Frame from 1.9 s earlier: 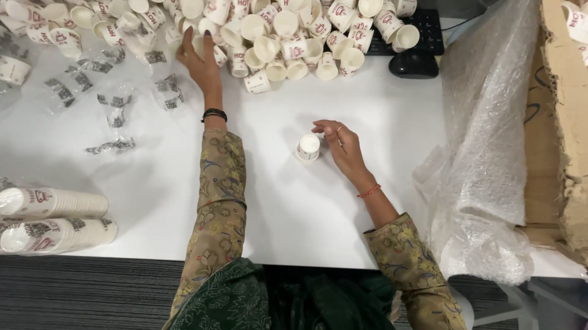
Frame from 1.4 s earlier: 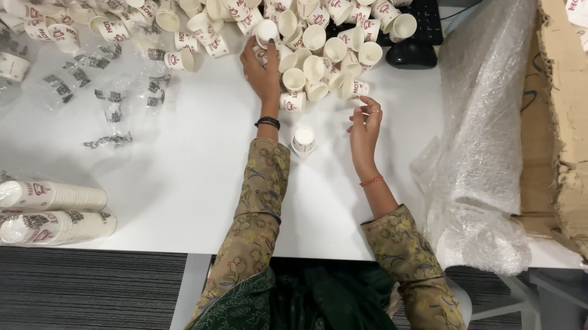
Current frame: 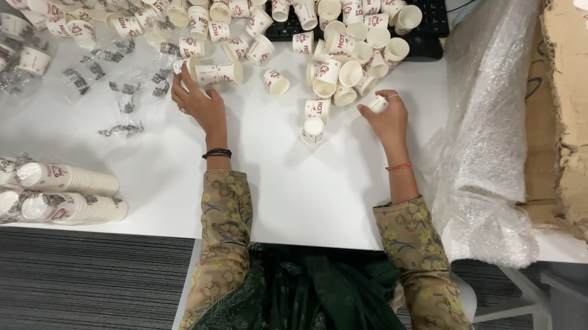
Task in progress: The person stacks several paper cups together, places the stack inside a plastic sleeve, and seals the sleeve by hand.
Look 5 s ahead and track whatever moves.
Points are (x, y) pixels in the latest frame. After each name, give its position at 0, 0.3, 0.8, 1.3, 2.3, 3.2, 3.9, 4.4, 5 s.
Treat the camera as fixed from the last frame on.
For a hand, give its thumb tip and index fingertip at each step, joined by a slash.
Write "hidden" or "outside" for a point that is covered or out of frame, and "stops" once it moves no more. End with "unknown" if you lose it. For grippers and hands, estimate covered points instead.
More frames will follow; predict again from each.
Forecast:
white paper cup with red print: (375, 106) (335, 105) (312, 126) hidden hidden hidden hidden hidden hidden
white paper cup with red print: (208, 75) (212, 77) (199, 83) (303, 122) hidden hidden hidden hidden hidden
white paper cup with red print: hidden hidden hidden hidden hidden (323, 105) (306, 127) hidden hidden
white paper cup with red print: hidden hidden hidden hidden hidden (293, 98) (297, 86) (289, 88) (285, 95)
white paper cup with red print: hidden hidden hidden hidden hidden (339, 88) (336, 91) (338, 100) (306, 126)
left hand: (208, 90)/(182, 65) (221, 88)/(186, 69) (215, 83)/(193, 80) (301, 137)/(303, 110) (310, 113)/(306, 94) (291, 109)/(289, 91) (288, 101)/(288, 98) (289, 103)/(282, 104) (286, 107)/(286, 79)
right hand: (360, 105)/(380, 91) (325, 112)/(340, 86) (303, 137)/(306, 114) (320, 125)/(316, 107) (319, 119)/(324, 95) (322, 121)/(333, 89) (318, 122)/(326, 91) (333, 116)/(351, 102) (329, 112)/(325, 99)

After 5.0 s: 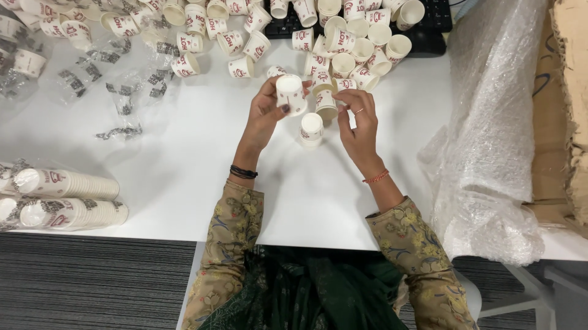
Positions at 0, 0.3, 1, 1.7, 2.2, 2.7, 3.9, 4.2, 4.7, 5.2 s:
white paper cup with red print: (290, 93) (308, 114) hidden hidden hidden hidden hidden hidden hidden hidden
white paper cup with red print: (325, 103) (328, 107) (337, 104) (316, 121) hidden hidden hidden hidden hidden hidden
white paper cup with red print: (346, 86) (346, 86) (346, 86) (361, 84) (321, 107) (315, 121) hidden hidden hidden hidden
white paper cup with red print: hidden hidden hidden (344, 89) (344, 89) (339, 97) (310, 120) (312, 121) hidden hidden
white paper cup with red print: (277, 72) (277, 72) (277, 72) (277, 72) (277, 72) (277, 72) (277, 91) (270, 88) (301, 104) (311, 118)
left hand: (291, 106)/(291, 76) (312, 132)/(308, 101) (314, 115)/(313, 91) (315, 135)/(311, 109) (323, 127)/(317, 97) (319, 142)/(309, 110) (278, 89)/(274, 87) (264, 92)/(268, 66) (303, 118)/(304, 90) (293, 106)/(306, 90)
right hand: (335, 110)/(331, 97) (330, 119)/(338, 99) (353, 104)/(350, 93) (365, 93)/(373, 92) (339, 114)/(344, 112) (338, 116)/(346, 81) (317, 127)/(315, 107) (341, 116)/(328, 100) (339, 114)/(332, 92) (343, 106)/(341, 81)

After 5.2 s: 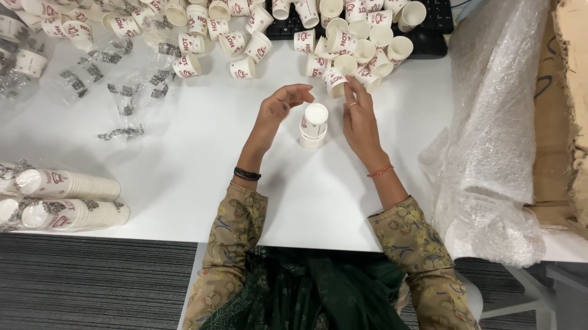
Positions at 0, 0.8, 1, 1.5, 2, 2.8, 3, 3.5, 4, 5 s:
white paper cup with red print: (335, 82) (308, 111) (315, 116) hidden hidden hidden hidden hidden hidden hidden
white paper cup with red print: (367, 79) (367, 79) (367, 79) (354, 79) (322, 109) (315, 119) hidden hidden hidden hidden
white paper cup with red print: hidden hidden hidden hidden hidden (373, 80) (350, 89) (311, 108) (316, 117) hidden
white paper cup with red print: hidden hidden hidden hidden (340, 70) (340, 70) (340, 70) (340, 70) (340, 70) (360, 99)
left hand: (297, 107)/(309, 91) (316, 132)/(314, 105) (321, 138)/(315, 110) (306, 110)/(315, 93) (314, 122)/(308, 98) (317, 133)/(307, 97) (313, 123)/(308, 94) (311, 122)/(306, 96) (315, 124)/(310, 89) (250, 84)/(233, 53)
right hand: (346, 108)/(343, 83) (350, 101)/(365, 73) (354, 102)/(376, 72) (353, 100)/(373, 73) (331, 125)/(349, 103) (379, 99)/(382, 75) (352, 110)/(363, 75) (329, 121)/(333, 89) (349, 114)/(347, 92) (354, 108)/(365, 87)

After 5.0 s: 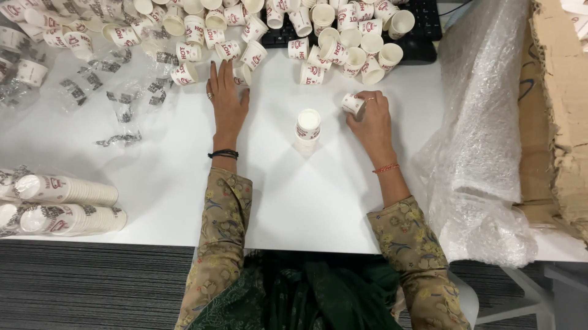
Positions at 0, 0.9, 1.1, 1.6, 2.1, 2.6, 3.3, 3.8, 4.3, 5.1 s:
clear printed plastic sleeve: (122, 116) (122, 116) (122, 116) (122, 116) (122, 116) (122, 124) (272, 210) (267, 283) (307, 265) (279, 133)
white paper cup with red print: (353, 104) (309, 121) (309, 123) hidden hidden hidden hidden hidden hidden hidden
white paper cup with red print: (242, 75) (259, 85) (277, 100) (306, 116) hidden hidden hidden hidden hidden hidden
left hand: (247, 92)/(230, 62) (259, 93)/(256, 70) (275, 113)/(279, 78) (304, 132)/(313, 90) (214, 105)/(158, 92) (141, 153)/(116, 142) (251, 232)/(249, 217) (250, 233)/(280, 200) (275, 216)/(282, 203) (283, 127)/(279, 109)
right hand: (349, 113)/(359, 93) (324, 127)/(324, 98) (344, 117)/(339, 87) (351, 104)/(340, 86) (363, 114)/(349, 95) (378, 204)/(369, 175) (336, 227)/(333, 216) (307, 246)/(310, 241) (310, 210)/(311, 201) (321, 98)/(321, 108)

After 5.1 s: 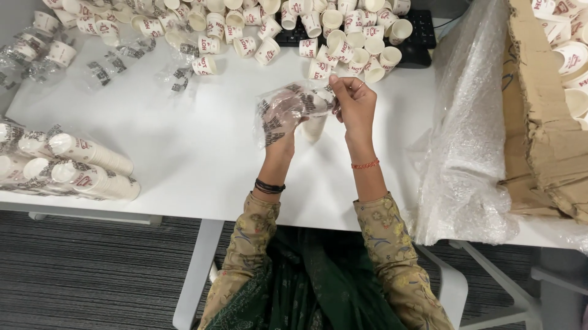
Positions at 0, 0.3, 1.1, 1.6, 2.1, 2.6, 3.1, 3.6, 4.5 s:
stack of paper cups: (314, 119) (314, 119) (318, 126) (325, 150) (330, 184) (327, 185) (326, 183) (315, 179) (323, 168)
clear printed plastic sleeve: (292, 110) (316, 97) (316, 119) (321, 144) (327, 176) (324, 179) (326, 182) (318, 186) (323, 172)
left hand: (296, 105)/(293, 91) (307, 104)/(307, 95) (302, 142)/(302, 138) (318, 176)/(322, 168) (324, 210)/(325, 203) (343, 225)/(340, 225) (339, 230)/(334, 230) (340, 234)/(336, 231) (319, 204)/(323, 180)
right hand: (332, 77)/(331, 88) (334, 91)/(331, 94) (328, 131)/(328, 132) (328, 191)/(345, 148) (338, 212)/(342, 187) (341, 216)/(347, 203) (336, 209)/(345, 193) (330, 203)/(337, 181) (328, 204)/(334, 199)

